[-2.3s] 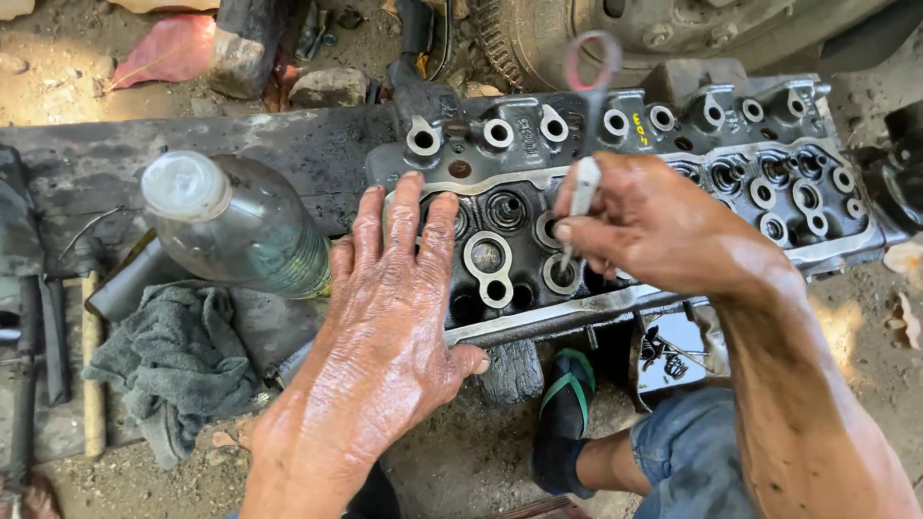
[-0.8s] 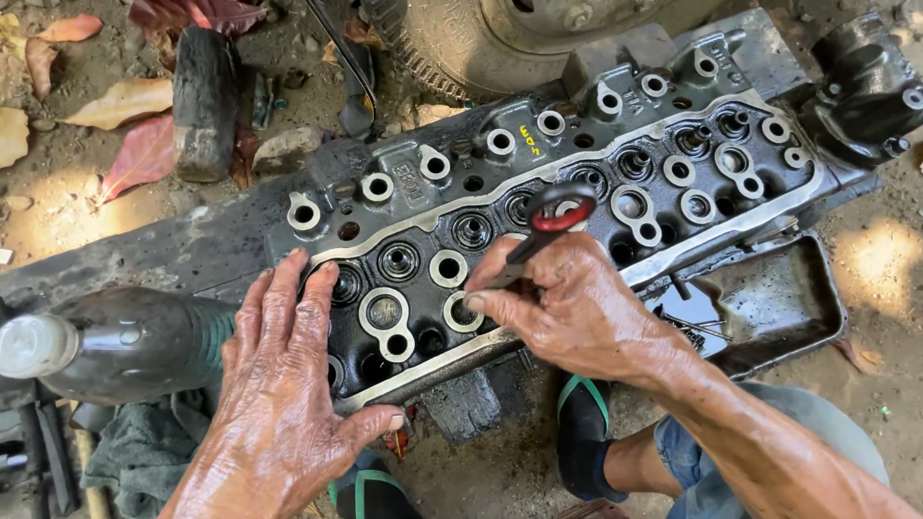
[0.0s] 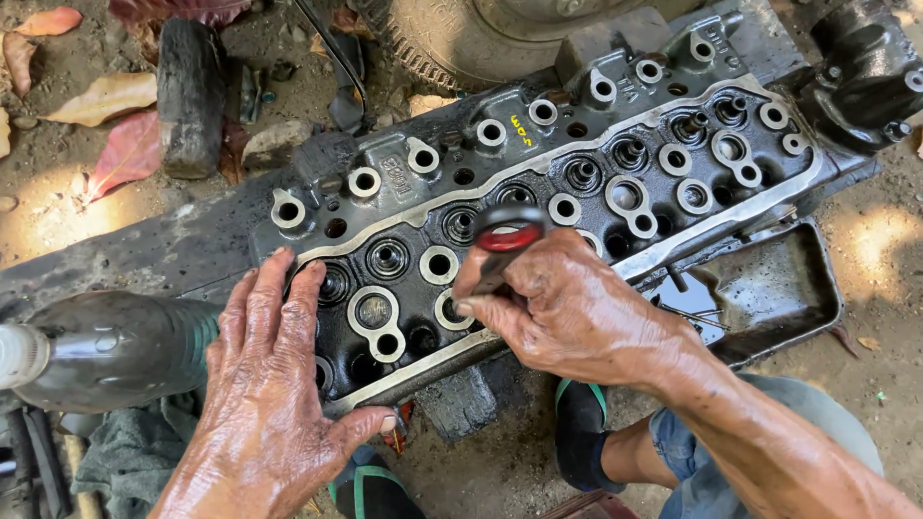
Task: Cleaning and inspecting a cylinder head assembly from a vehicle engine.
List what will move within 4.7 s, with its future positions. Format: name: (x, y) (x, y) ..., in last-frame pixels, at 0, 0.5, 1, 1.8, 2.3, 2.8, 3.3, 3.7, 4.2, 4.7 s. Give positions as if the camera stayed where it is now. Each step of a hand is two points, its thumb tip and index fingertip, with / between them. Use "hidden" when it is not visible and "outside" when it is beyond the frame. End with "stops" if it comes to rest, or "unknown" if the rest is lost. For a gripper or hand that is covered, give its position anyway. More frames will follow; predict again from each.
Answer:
scissor half with red and black handle: (495, 264) (455, 280) (502, 236) (506, 261) (543, 336) (543, 248) (503, 267) (501, 239) (478, 247) (488, 186)
right hand: (469, 300)/(469, 303) (463, 311)/(500, 328) (473, 302)/(464, 299) (474, 305)/(469, 305) (478, 317)/(474, 315) (482, 304)/(476, 300) (468, 300)/(466, 298) (469, 292)/(465, 284) (462, 298)/(498, 308) (462, 264)/(463, 258)

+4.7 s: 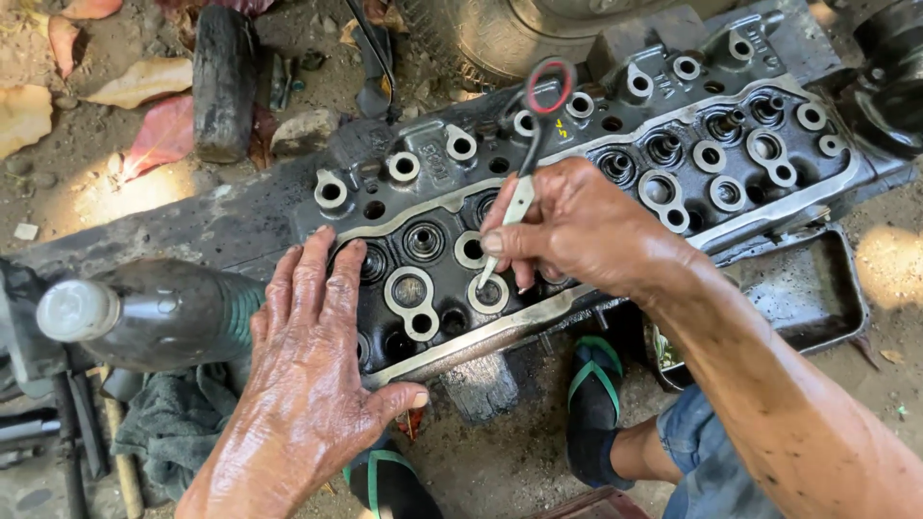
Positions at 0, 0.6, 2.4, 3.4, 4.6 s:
scissor half with red and black handle: (525, 176) (539, 205) (463, 438) (519, 266) (510, 282)
grey-green rag: (173, 421) (173, 421) outside (455, 430) (441, 357)
left hand: (420, 403)/(355, 253) (500, 384)/(456, 291) outside (371, 359)/(285, 352) (439, 377)/(414, 314)
right hand: (495, 251)/(496, 245) (509, 274)/(504, 278) (464, 458)/(479, 478) (523, 307)/(509, 316) (483, 296)/(473, 293)

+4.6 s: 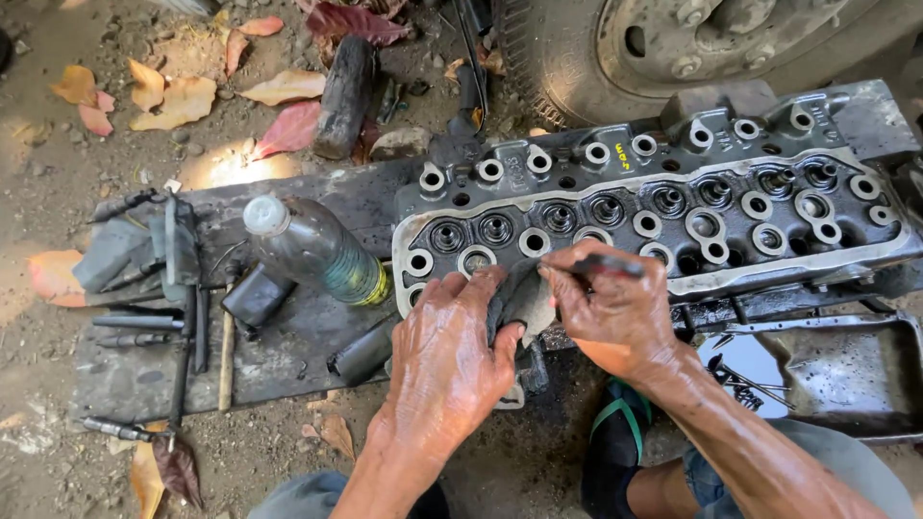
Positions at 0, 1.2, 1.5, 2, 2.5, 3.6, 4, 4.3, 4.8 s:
scissor half with red and black handle: (580, 267) (636, 250) (616, 270) (614, 257) (663, 214) (570, 275) (582, 299) (620, 223) (680, 194)
grey-green rag: (519, 303) (560, 297) (553, 301) (554, 293) (579, 297) (561, 304) (549, 306) (567, 305) (561, 310)
left hand: (505, 331)/(497, 276) (563, 373)/(546, 303) (569, 373)/(559, 295) (565, 365)/(549, 301) (606, 375)/(606, 301) (561, 358)/(547, 298) (550, 344)/(538, 294) (548, 350)/(539, 296) (572, 345)/(540, 289)
right hand: (554, 275)/(548, 270) (580, 282)/(575, 276) (566, 279)/(562, 270) (568, 279)/(559, 275) (599, 261)/(606, 274) (568, 290)/(550, 283) (559, 296)/(546, 279) (567, 272)/(567, 266) (611, 239)/(610, 234)

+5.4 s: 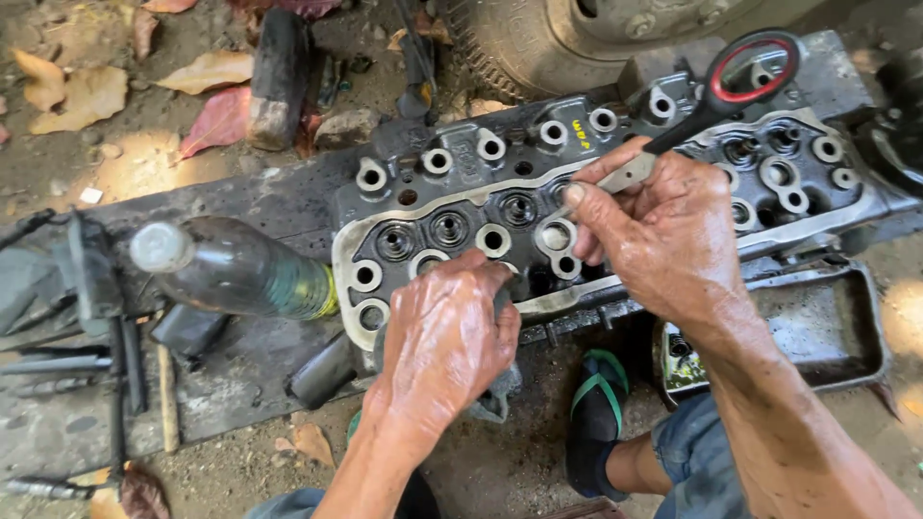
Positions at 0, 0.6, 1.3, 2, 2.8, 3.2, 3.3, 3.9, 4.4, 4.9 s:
scissor half with red and black handle: (656, 148) (658, 151) (625, 178) (588, 195) (558, 178) (588, 180) (580, 182) (468, 228) (477, 210) (458, 241)
grey-green rag: (498, 368) (519, 291) (507, 324) (409, 331) (416, 313) (414, 352) (403, 313) (422, 322) (412, 309) (417, 325)
left hand: (494, 311)/(497, 282) (514, 312)/(511, 292) (502, 304)/(494, 288) (402, 337)/(407, 289) (405, 316)/(413, 275) (403, 305)/(406, 279) (406, 314)/(398, 279) (419, 314)/(404, 275) stops
right hand: (574, 201)/(581, 195) (581, 198)/(586, 195) (563, 229)/(576, 243) (521, 243)/(531, 263) (499, 227)/(500, 234) (530, 222)/(536, 240) (523, 225)/(524, 234) (437, 262)/(429, 262) (436, 259)/(430, 264) (434, 255)/(422, 257)

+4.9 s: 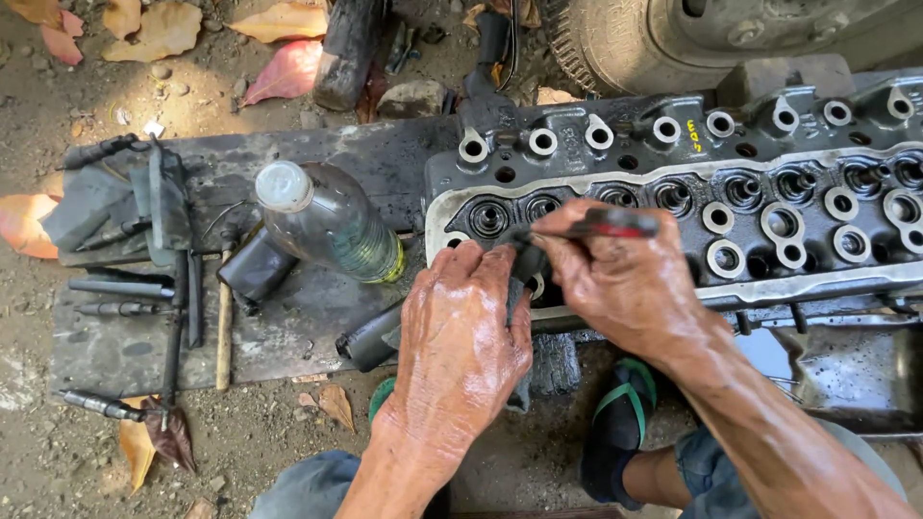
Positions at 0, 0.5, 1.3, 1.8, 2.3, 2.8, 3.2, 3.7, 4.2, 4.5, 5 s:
scissor half with red and black handle: (577, 231) (584, 215) (720, 195) (623, 223) (599, 216) (684, 198) (559, 241) (562, 238) (710, 158) (777, 144) (796, 159)
grey-green rag: (519, 310) (516, 308) (526, 327) (541, 314) (523, 315) (524, 307) (530, 297) (519, 282) (514, 313) (512, 330) (526, 304)
left hand: (517, 300)/(511, 260) (513, 302)/(512, 260) (529, 311)/(517, 289) (529, 295)/(523, 269) (513, 322)/(511, 284) (508, 306)/(513, 259) (522, 304)/(520, 256) (527, 299)/(521, 267) (507, 292)/(515, 250) (509, 282)/(515, 266) (534, 293)/(514, 261)
right hand: (547, 242)/(534, 241) (538, 251)/(528, 256) (628, 244)/(640, 270) (574, 250)/(565, 250) (551, 254)/(547, 261) (590, 238)/(593, 224) (549, 260)/(538, 253) (535, 254)/(526, 252) (625, 201)/(619, 200) (670, 181)/(673, 176) (698, 193)/(698, 190)

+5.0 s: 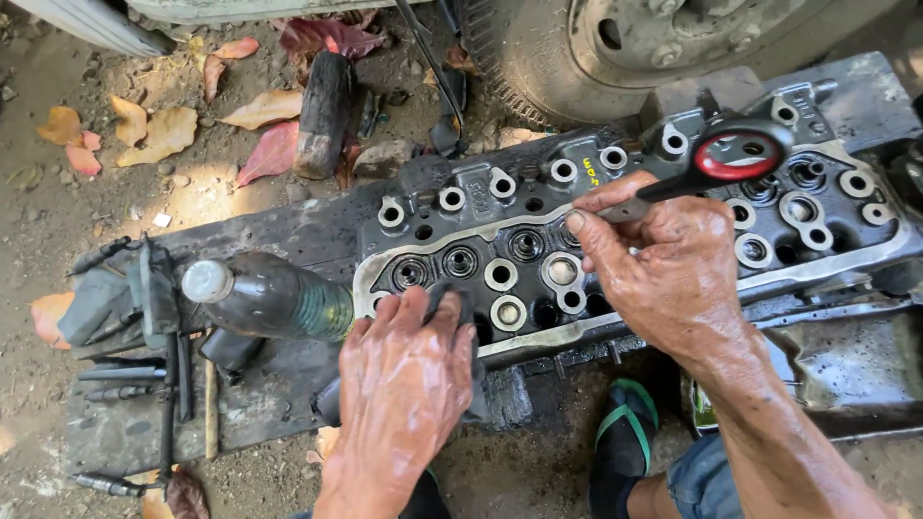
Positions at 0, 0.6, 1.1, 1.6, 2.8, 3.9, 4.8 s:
scissor half with red and black handle: (653, 192) (666, 183) (645, 200) (821, 144) (506, 287) (511, 284) (550, 232)
grey-green rag: (461, 339) (469, 367) (456, 339) (468, 373) (443, 361) (447, 349) (445, 348)
left hand: (466, 328)/(450, 301) (447, 332)/(442, 328) (457, 336)/(442, 300) (458, 308)/(441, 295) (431, 333)/(427, 305) (433, 328)/(427, 299) (436, 333)/(428, 317)
right hand: (583, 228)/(581, 226) (590, 221)/(591, 218) (572, 235)/(569, 236) (696, 177)/(707, 170) (466, 292)/(458, 285) (463, 289)/(456, 280) (490, 276)/(489, 269)

